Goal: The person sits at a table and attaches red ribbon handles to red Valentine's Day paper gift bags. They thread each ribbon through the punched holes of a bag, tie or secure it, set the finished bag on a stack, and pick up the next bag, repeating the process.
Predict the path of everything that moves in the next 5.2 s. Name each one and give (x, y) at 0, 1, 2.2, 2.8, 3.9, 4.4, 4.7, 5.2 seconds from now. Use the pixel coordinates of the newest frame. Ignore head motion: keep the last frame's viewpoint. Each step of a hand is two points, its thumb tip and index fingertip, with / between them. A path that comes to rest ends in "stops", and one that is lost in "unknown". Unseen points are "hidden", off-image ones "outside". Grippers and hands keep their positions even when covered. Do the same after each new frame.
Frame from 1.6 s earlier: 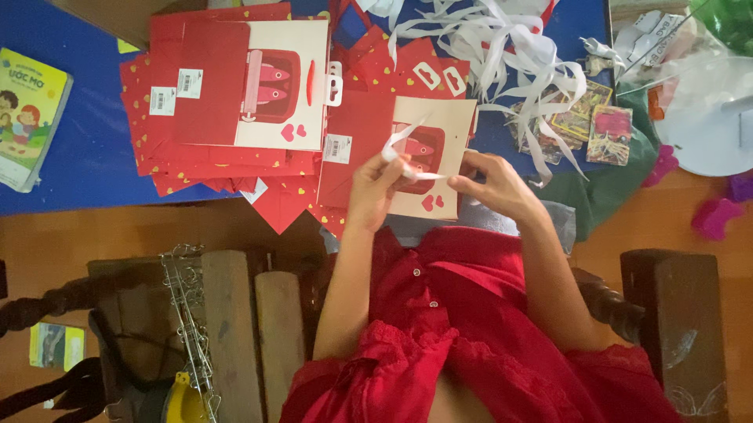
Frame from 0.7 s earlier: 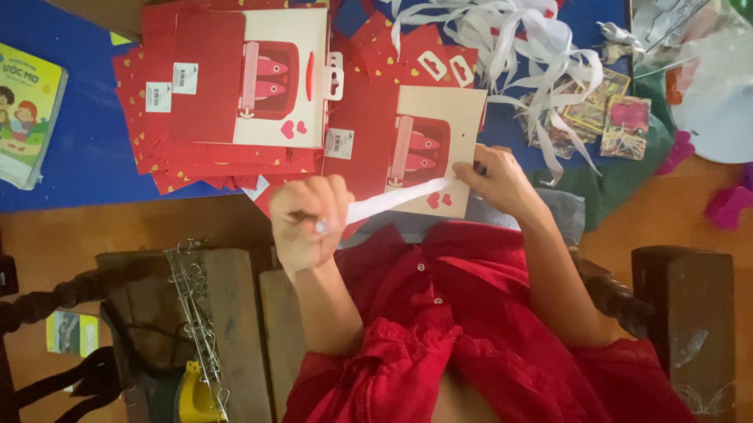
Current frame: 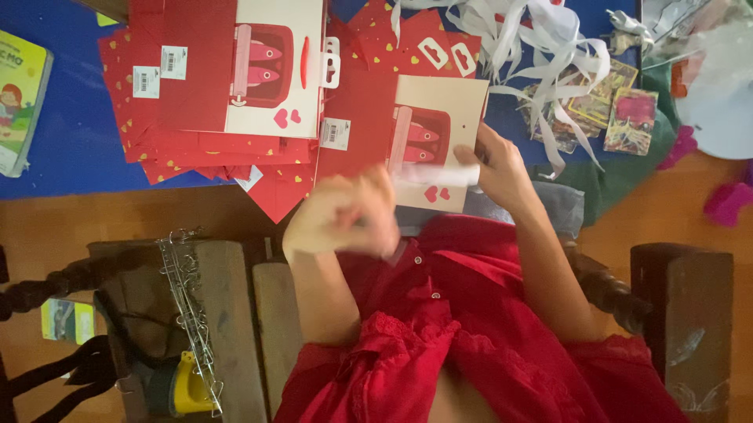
white ribbon: (412, 175) (417, 194) (414, 174) (423, 189) (402, 155) (411, 184) (421, 185) (426, 184)
left hand: (370, 240)/(368, 228) (445, 138)/(427, 128) (441, 123)/(439, 123) (460, 136)/(449, 126) (400, 107)/(407, 111) (448, 132)/(442, 120) (451, 133)/(444, 129) (460, 123)/(448, 121)
right hand: (459, 156)/(459, 129) (456, 152)/(464, 116) (499, 123)/(499, 115) (477, 130)/(485, 115) (470, 132)/(481, 115) (463, 135)/(465, 108) (467, 132)/(466, 125) (486, 124)/(487, 116)

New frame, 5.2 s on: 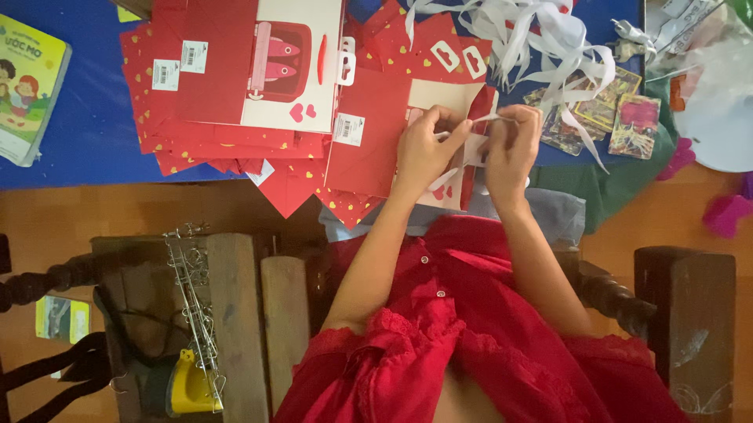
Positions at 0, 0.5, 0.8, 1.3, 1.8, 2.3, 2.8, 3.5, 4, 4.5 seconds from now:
white ribbon: (437, 181) (430, 190) (449, 181) (420, 176) (423, 172) (426, 170) (422, 177) (436, 173) stops
left hand: (471, 121)/(459, 120) (457, 147)/(457, 147) (459, 169)/(457, 172) (448, 135)/(448, 134) (443, 130)/(454, 122) (448, 132)/(455, 128) (459, 136)/(459, 137) stops
right hand: (496, 123)/(498, 115) (483, 133)/(482, 124) (480, 137)/(477, 128) (491, 125)/(493, 122) (489, 122)/(491, 117) (489, 123)/(492, 117) (482, 134)/(481, 124) (492, 132)/(486, 121) (484, 133)/(483, 125) (482, 132)/(483, 121)

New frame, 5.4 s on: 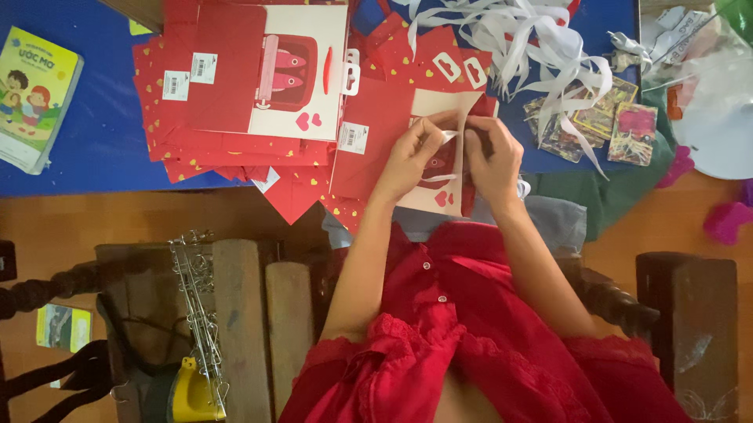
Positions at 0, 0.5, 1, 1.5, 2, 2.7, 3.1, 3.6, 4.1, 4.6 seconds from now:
white ribbon: (428, 179) (427, 179) (431, 176) (435, 177) (433, 179) (414, 130) (424, 136) (430, 141) (430, 142) (432, 181)
left hand: (437, 134)/(441, 143) (435, 125)/(436, 142) (448, 142)/(442, 125) (443, 131)/(440, 132) (449, 134)/(446, 132) (423, 121)/(427, 115) (442, 133)/(443, 130) (454, 139)/(454, 136) (445, 134)/(446, 133) (458, 140)/(458, 134)
right hand: (469, 132)/(470, 119) (460, 148)/(460, 136) (461, 145)/(461, 131) (465, 140)/(465, 129) (473, 145)/(470, 134) (465, 134)/(463, 122) (478, 130)/(475, 123) (478, 132)/(479, 128) (498, 120)/(496, 116) (495, 124)/(493, 122)

